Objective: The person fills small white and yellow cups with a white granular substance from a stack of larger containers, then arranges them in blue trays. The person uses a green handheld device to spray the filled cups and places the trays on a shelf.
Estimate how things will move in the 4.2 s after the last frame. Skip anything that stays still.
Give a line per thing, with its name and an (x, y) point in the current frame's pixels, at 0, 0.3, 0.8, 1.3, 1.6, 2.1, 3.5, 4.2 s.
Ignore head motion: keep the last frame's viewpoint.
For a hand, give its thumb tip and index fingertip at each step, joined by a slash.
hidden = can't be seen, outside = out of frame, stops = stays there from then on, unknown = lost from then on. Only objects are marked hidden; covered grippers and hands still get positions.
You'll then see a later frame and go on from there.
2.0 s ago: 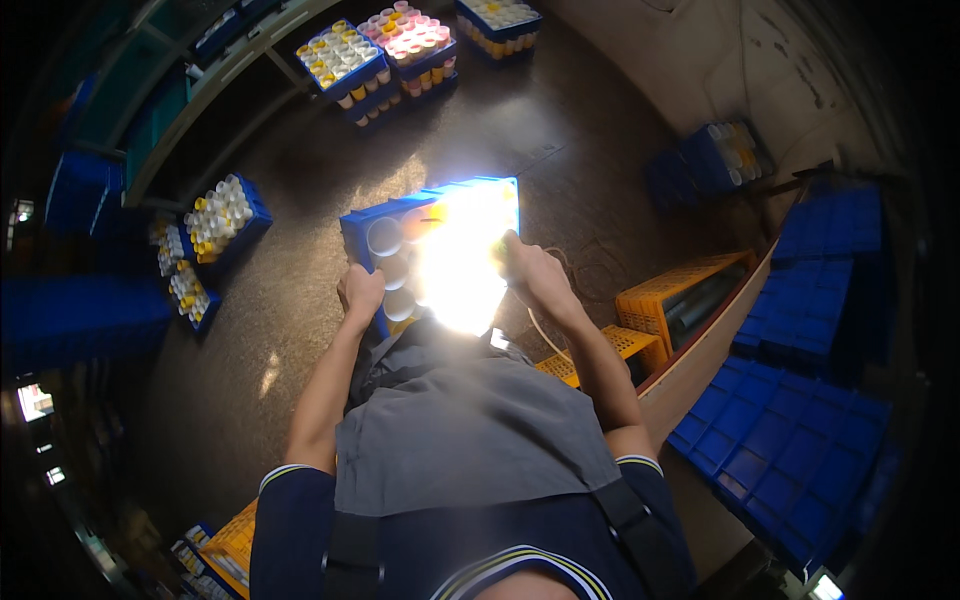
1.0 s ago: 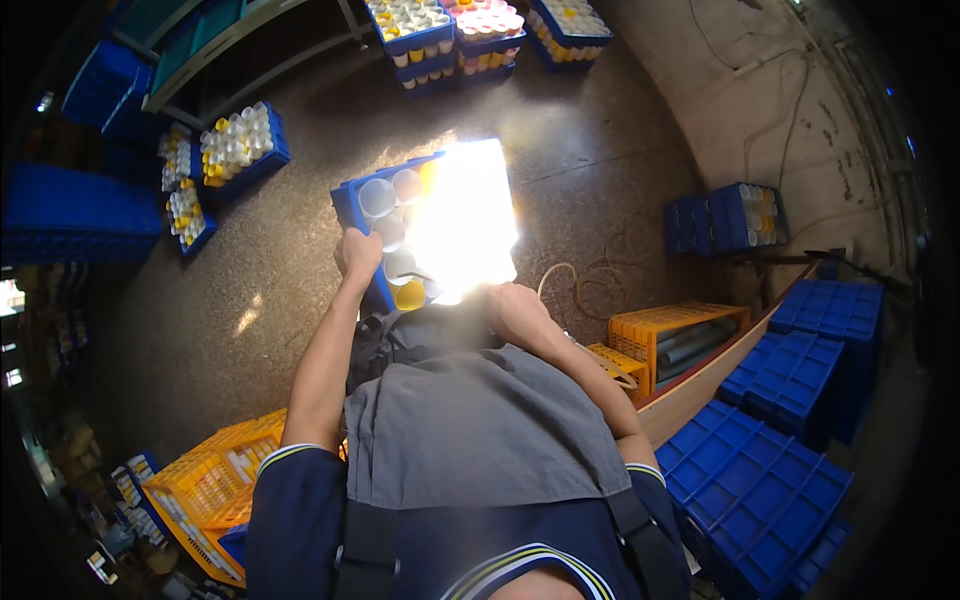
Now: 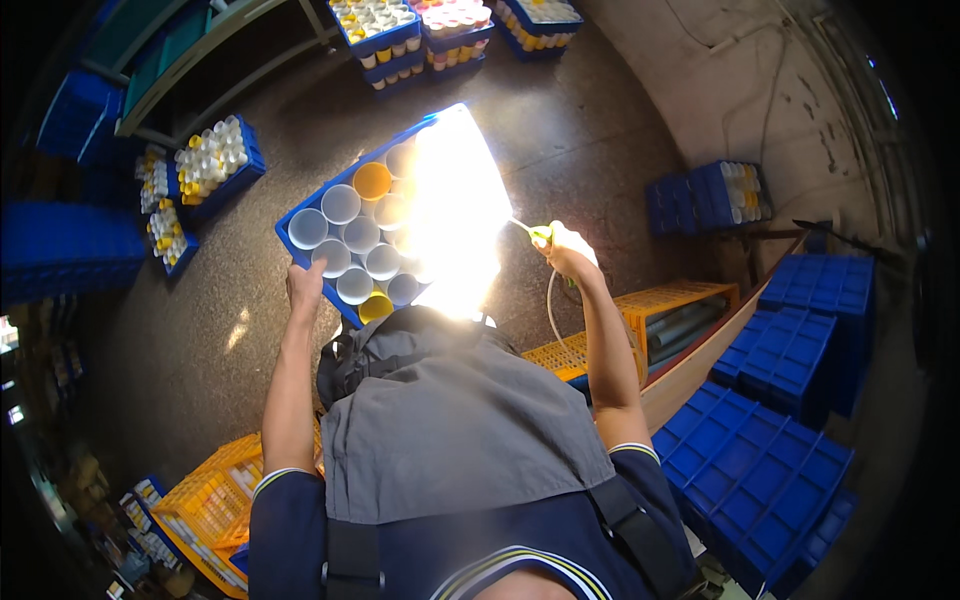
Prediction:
blue tray of white and yellow cups: (398, 219) (393, 216) (364, 224) (297, 205) (267, 184) (234, 146) (179, 32) (179, 32)
green spray gun with hose: (542, 235) (534, 231) (460, 267) (332, 220) (267, 183) (300, 63) (253, 72) (297, 327)
left hand: (325, 258)/(320, 274) (322, 254)/(316, 275) (309, 256)/(305, 270) (267, 244)/(269, 255) (245, 224)/(246, 240) (199, 187)/(199, 204) (240, 72)/(254, 64) unknown
right hand: (534, 236)/(549, 239) (527, 235)/(542, 236) (452, 276)/(463, 267) (331, 229)/(347, 218) (266, 189)/(280, 173) (297, 67)/(309, 56) (243, 76)/(257, 70) (301, 297)/(300, 309)

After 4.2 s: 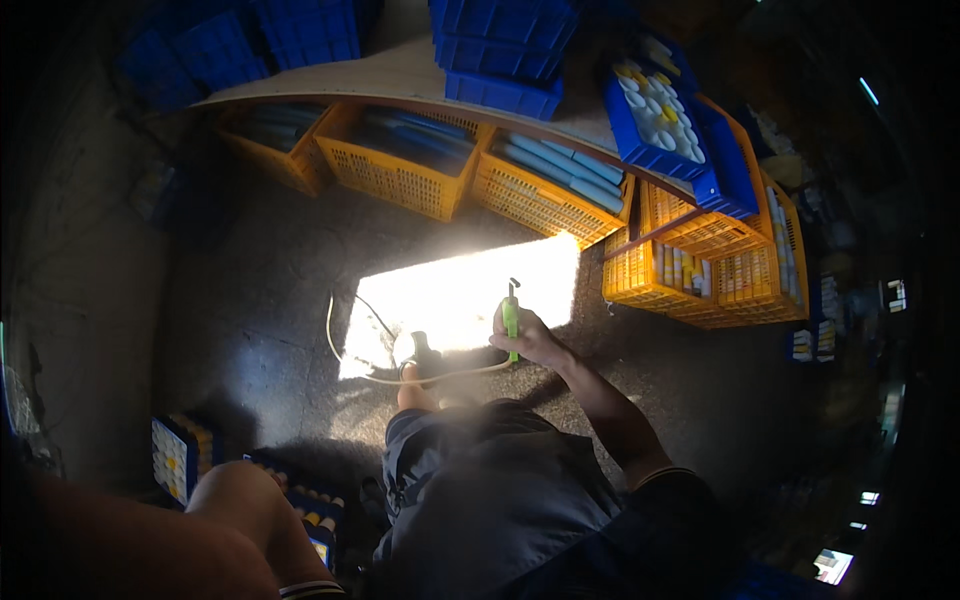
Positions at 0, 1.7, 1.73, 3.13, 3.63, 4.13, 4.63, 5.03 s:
green spray gun with hose: (511, 318) (624, 220) (602, 224) (347, 307) (392, 355) (439, 400) (482, 390) (416, 376)
blue tray of white and yellow cups: (657, 120) (508, 303) (496, 317) (425, 414) (440, 420) (455, 422) (470, 451) (478, 470)
right hand: (490, 339)/(498, 330) (622, 232)/(617, 225) (600, 238)/(596, 229) (356, 309)/(353, 290) (403, 355)/(388, 338) (450, 386)/(431, 377) (495, 378)/(470, 369) (426, 373)/(410, 353)

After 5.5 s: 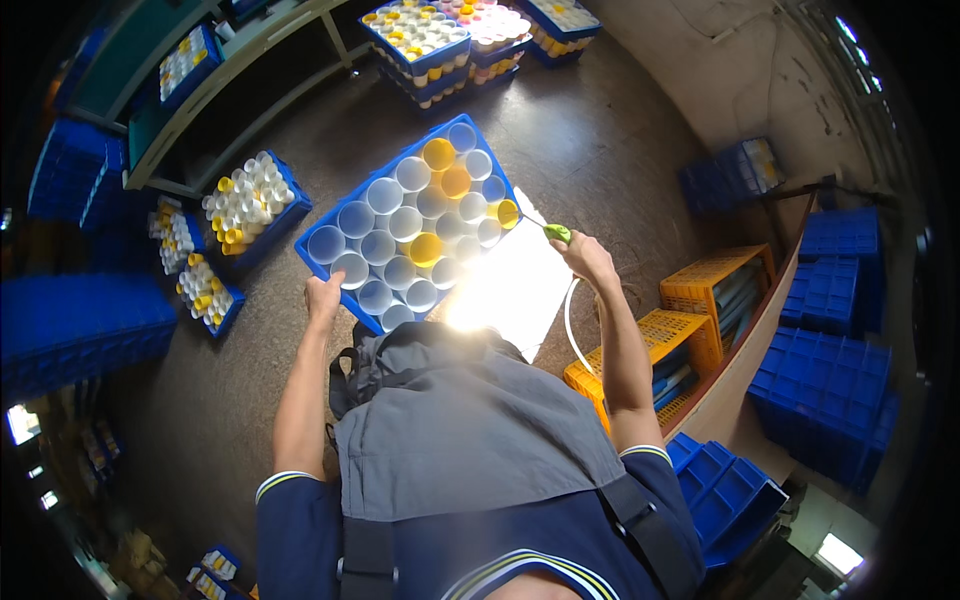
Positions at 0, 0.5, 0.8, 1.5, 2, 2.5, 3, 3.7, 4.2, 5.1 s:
green spray gun with hose: (557, 232) (533, 263) (525, 285) (495, 318) (542, 251) (412, 250) (301, 170) (291, 46) (290, 45) outside
blue tray of white and yellow cups: (411, 223) (414, 221) (427, 219) (420, 227) (403, 232) (344, 220) (273, 184) (211, 127) (147, 155) (142, 119)
left hand: (342, 271)/(338, 287) (345, 259)/(340, 276) (359, 243)/(354, 261) (366, 236)/(360, 240) (337, 273)/(337, 285) (304, 267)/(302, 286) (261, 235)/(263, 255) (194, 202)/(197, 218) (155, 246)/(161, 251) (143, 165)/(154, 185)
right hand: (554, 239)/(569, 250) (529, 271)/(544, 273) (525, 295)/(541, 297) (492, 328)/(508, 325) (539, 259)/(558, 262) (411, 262)/(434, 254) (294, 182)/(316, 169) (290, 49)/(303, 40) (291, 45)/(299, 39) outside

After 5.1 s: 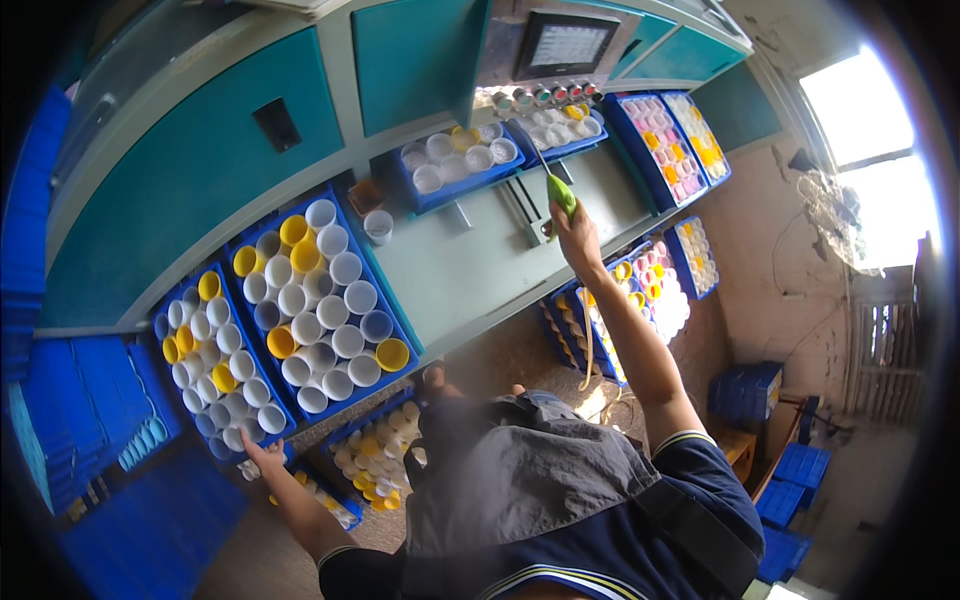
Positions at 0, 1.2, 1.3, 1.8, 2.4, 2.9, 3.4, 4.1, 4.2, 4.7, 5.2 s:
green spray gun with hose: (561, 195) (635, 476) (646, 474) (679, 496) (713, 570) hidden hidden hidden hidden hidden hidden
blue tray of white and yellow cups: (218, 364) (196, 352) (196, 352) (196, 352) (196, 352) (196, 352) (196, 352) (196, 352) (196, 352) hidden hidden
bunch of cups with pink granules: (675, 168) (675, 168) (675, 168) (675, 168) (675, 168) (675, 168) (675, 168) (669, 179) (678, 175) (728, 252) (674, 316)
left hand: (237, 427)/(252, 438) (557, 393)/(549, 393) (567, 397)/(560, 395) (637, 364)/(631, 362) (657, 411)/(651, 412) (669, 357)/(668, 364) (676, 293)/(662, 290) (660, 194)/(656, 172) (671, 193)/(668, 168) (722, 274)/(717, 254) (669, 332)/(665, 319)
right hand: (553, 203)/(556, 205) (622, 478)/(625, 473) (633, 476)/(634, 475) (660, 506)/(652, 512) (694, 548)/(688, 552) (709, 409)/(707, 408) (715, 276)/(712, 273) (674, 183)/(666, 168) (685, 180)/(679, 162) (737, 258)/(735, 241) (682, 319)/(674, 305)

